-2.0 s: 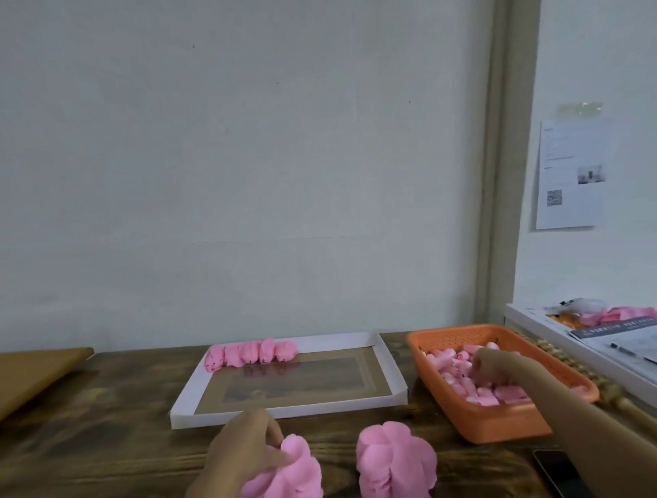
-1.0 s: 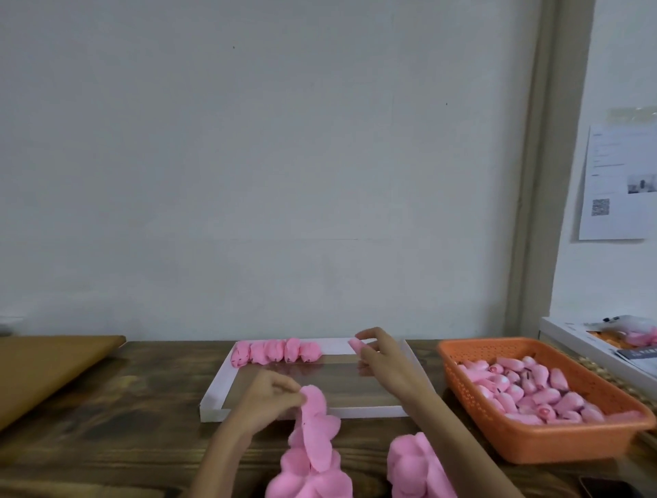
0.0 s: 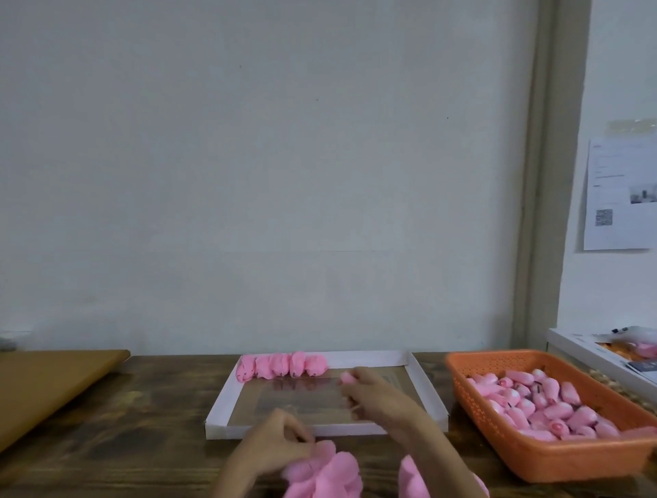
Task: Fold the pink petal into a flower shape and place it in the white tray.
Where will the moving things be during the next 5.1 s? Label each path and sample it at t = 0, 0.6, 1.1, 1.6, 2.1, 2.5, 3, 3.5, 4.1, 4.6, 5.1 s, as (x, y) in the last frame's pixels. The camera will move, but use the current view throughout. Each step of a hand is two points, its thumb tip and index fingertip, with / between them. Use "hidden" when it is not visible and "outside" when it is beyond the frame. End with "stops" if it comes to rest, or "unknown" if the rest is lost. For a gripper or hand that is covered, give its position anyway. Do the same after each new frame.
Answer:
pink foam rosebud core: (348, 381) (323, 362) (327, 392) (331, 384) (331, 384) (332, 375) (307, 380) (303, 390) (296, 394) (310, 385) (313, 388)
pink five-lobed petal piece: (321, 467) (322, 444) (315, 476) (316, 472) (315, 458) (287, 427) (289, 420) (275, 419) (273, 415) (285, 412) (288, 411)
left hand: (323, 457)/(313, 457) (319, 388)/(325, 396) (318, 442)/(315, 441) (318, 445)/(312, 445) (306, 416)/(303, 417) (280, 397)/(282, 397) (279, 392)/(280, 394) (274, 386)/(274, 391) (277, 381)/(273, 390) (290, 401)/(289, 384) (286, 400)/(283, 390)
right hand: (340, 386)/(342, 392) (320, 360)/(320, 372) (324, 389)/(325, 404) (323, 381)/(326, 394) (320, 393)/(321, 391) (323, 370)/(320, 377) (296, 383)/(294, 383) (295, 382)/(288, 386) (287, 394)/(284, 394) (298, 389)/(297, 387) (301, 394)/(303, 386)

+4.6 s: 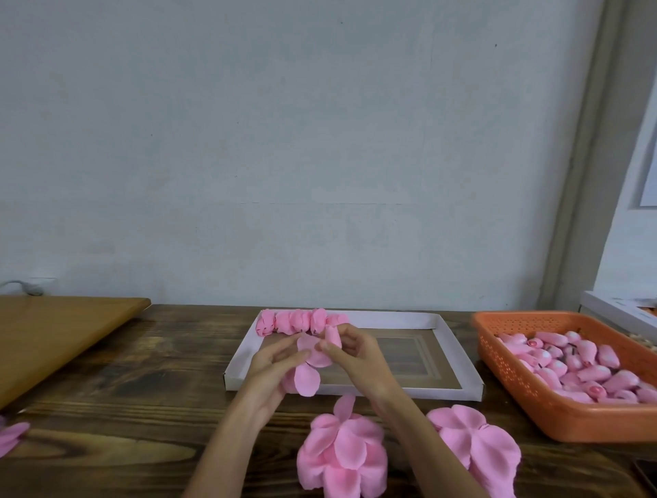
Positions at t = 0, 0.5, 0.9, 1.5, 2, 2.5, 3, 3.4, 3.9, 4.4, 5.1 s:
pink foam rosebud core: (333, 338) (335, 341) (345, 331) (329, 335) (321, 345) (320, 348) (318, 347) (318, 350) (328, 344) (333, 340) (327, 345)
left hand: (311, 353)/(309, 336) (307, 351)/(304, 342) (313, 359)/(310, 346) (311, 347)/(305, 339) (312, 344)/(309, 340) (307, 344)/(305, 338) (309, 341)/(308, 337) (313, 335)/(317, 342) (313, 337)/(317, 328) (312, 355)/(306, 332) (326, 338)/(323, 340)
right hand: (320, 341)/(319, 339) (323, 346)/(324, 339) (333, 332)/(334, 329) (321, 338)/(320, 334) (314, 352)/(316, 343) (314, 357)/(320, 340) (315, 357)/(323, 340) (310, 360)/(321, 342) (318, 350)/(331, 336) (323, 345)/(331, 337) (314, 350)/(316, 334)

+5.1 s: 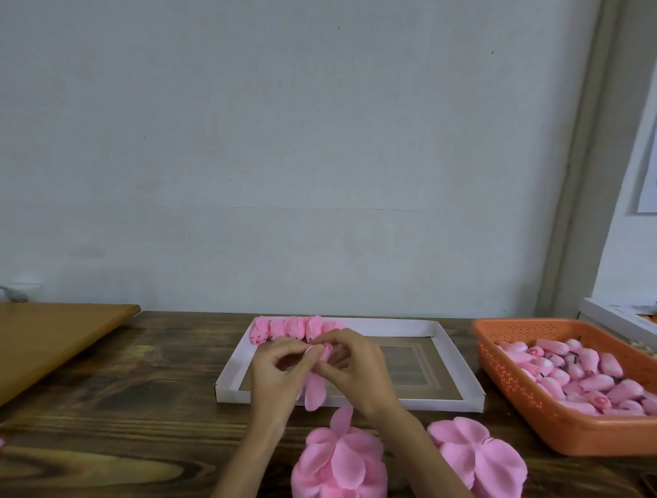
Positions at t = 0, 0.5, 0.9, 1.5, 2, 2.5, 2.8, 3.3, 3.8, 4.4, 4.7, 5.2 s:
pink foam rosebud core: (323, 354) (305, 370) (279, 367) (274, 372) (283, 366) (296, 364) (291, 366) (271, 367) (277, 365) (282, 368) (271, 373) (271, 370)
pink five-lobed petal piece: (313, 378) (301, 391) (290, 390) (286, 382) (290, 378) (301, 380) (299, 384) (280, 379) (283, 374) (285, 371) (282, 379) (280, 375)
left hand: (322, 347)/(320, 349) (282, 328)/(318, 339) (271, 334)/(301, 352) (260, 338)/(286, 364) (250, 332)/(296, 352) (288, 327)/(312, 349) (292, 328)/(311, 356) (260, 327)/(279, 353) (266, 327)/(288, 349) (275, 325)/(290, 355) (265, 326)/(273, 357) (264, 325)/(290, 337)
right hand: (310, 360)/(312, 343) (297, 381)/(293, 365) (286, 373)/(280, 363) (276, 396)/(273, 390) (277, 383)/(281, 379) (291, 371)/(295, 366) (288, 364)/(308, 362) (293, 397)/(284, 387) (277, 383)/(281, 376) (286, 378)/(300, 366) (307, 346)/(320, 352) (293, 377)/(306, 366)

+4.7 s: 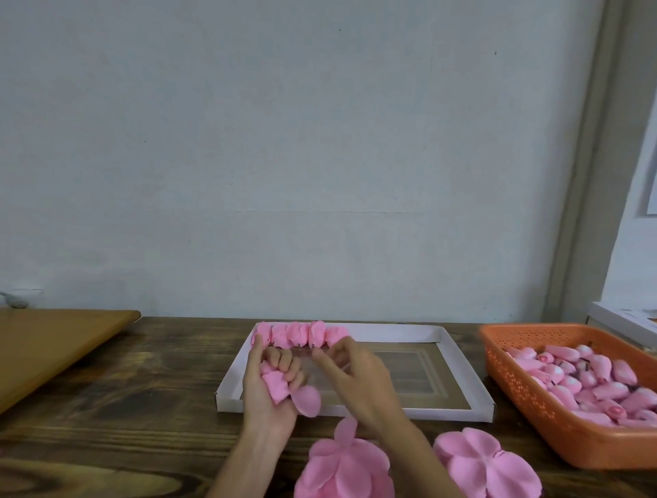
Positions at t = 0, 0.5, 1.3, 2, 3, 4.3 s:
pink foam rosebud core: (273, 382) (273, 379) (273, 375) (275, 375) (288, 366) (282, 359)
pink five-lobed petal piece: (284, 389) (282, 384) (275, 377) (277, 377) (288, 367) (285, 360)
left hand: (267, 334)/(274, 366) (265, 332)/(292, 345) (264, 336)/(287, 354) (263, 336)/(289, 366) (320, 362)/(305, 357) (309, 345)/(299, 342)
right hand: (310, 354)/(323, 361) (295, 387)/(309, 375) (276, 392)/(280, 373) (273, 381)/(272, 360) (341, 373)/(299, 348) (310, 367)/(313, 333)

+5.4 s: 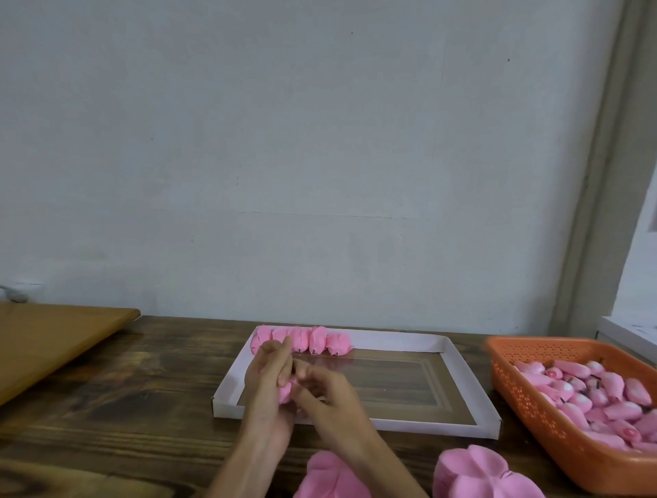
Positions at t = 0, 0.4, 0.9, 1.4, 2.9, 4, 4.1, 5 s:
pink foam rosebud core: (285, 389) (280, 384) (281, 378) (287, 369) (282, 370) (278, 372) stops
pink five-lobed petal piece: (286, 390) (280, 384) (282, 379) (288, 371) (285, 372) (284, 376) (284, 375) (283, 381)
left hand: (294, 336)/(277, 371) (281, 335)/(284, 348) (254, 334)/(289, 339) (323, 355)/(334, 349) (315, 342)/(316, 376) (310, 344)/(304, 379) (307, 344)/(312, 372) (297, 343)/(291, 372)
right hand: (288, 384)/(280, 386) (281, 397)/(279, 373) (288, 394)/(287, 378) (298, 380)/(308, 368) (295, 370)/(291, 386) (291, 380)/(284, 385) (291, 384)/(291, 377) (323, 385)/(326, 393)

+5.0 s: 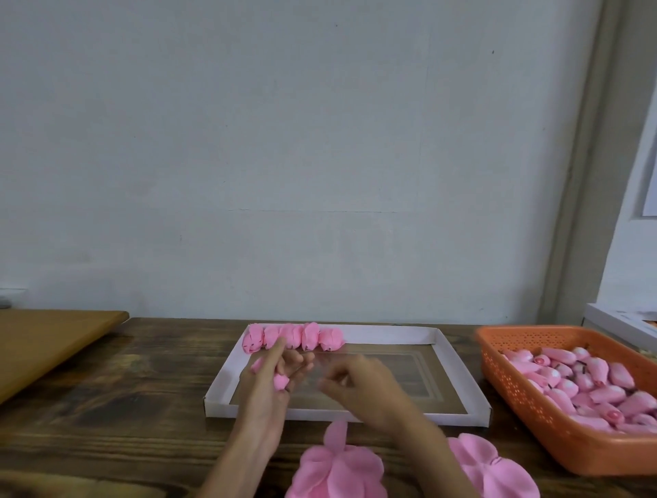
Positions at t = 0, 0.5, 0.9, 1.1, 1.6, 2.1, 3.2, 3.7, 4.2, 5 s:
pink foam rosebud core: (265, 372) (270, 375) (269, 375) (269, 374) (265, 375) (267, 374) (267, 373) (266, 371) (273, 371) (284, 372)
pink five-lobed petal piece: (274, 378) (279, 383) (279, 382) (279, 380) (274, 380) (275, 379) (274, 377) (275, 375) (283, 375) (293, 375)
pink five-lobed petal piece: (337, 459) (339, 456) (331, 396) (332, 387) (305, 420) (303, 437) (305, 413) (317, 405) (317, 395) (311, 396)
left hand: (287, 339)/(282, 369) (293, 346)/(292, 377) (292, 343)/(304, 358) (286, 339)/(303, 345) (283, 342)/(298, 356) (284, 344)/(292, 367) (289, 344)/(295, 368) (287, 340)/(298, 365) (274, 332)/(299, 368) (288, 336)/(310, 377)
right hand: (315, 381)/(318, 388) (331, 441)/(334, 424) (335, 370)/(334, 369) (341, 365)/(339, 361) (297, 397)/(308, 376) (309, 423)/(307, 391) (298, 396)/(308, 402) (314, 381)/(321, 376) (325, 369)/(329, 369) (311, 367)/(320, 369)

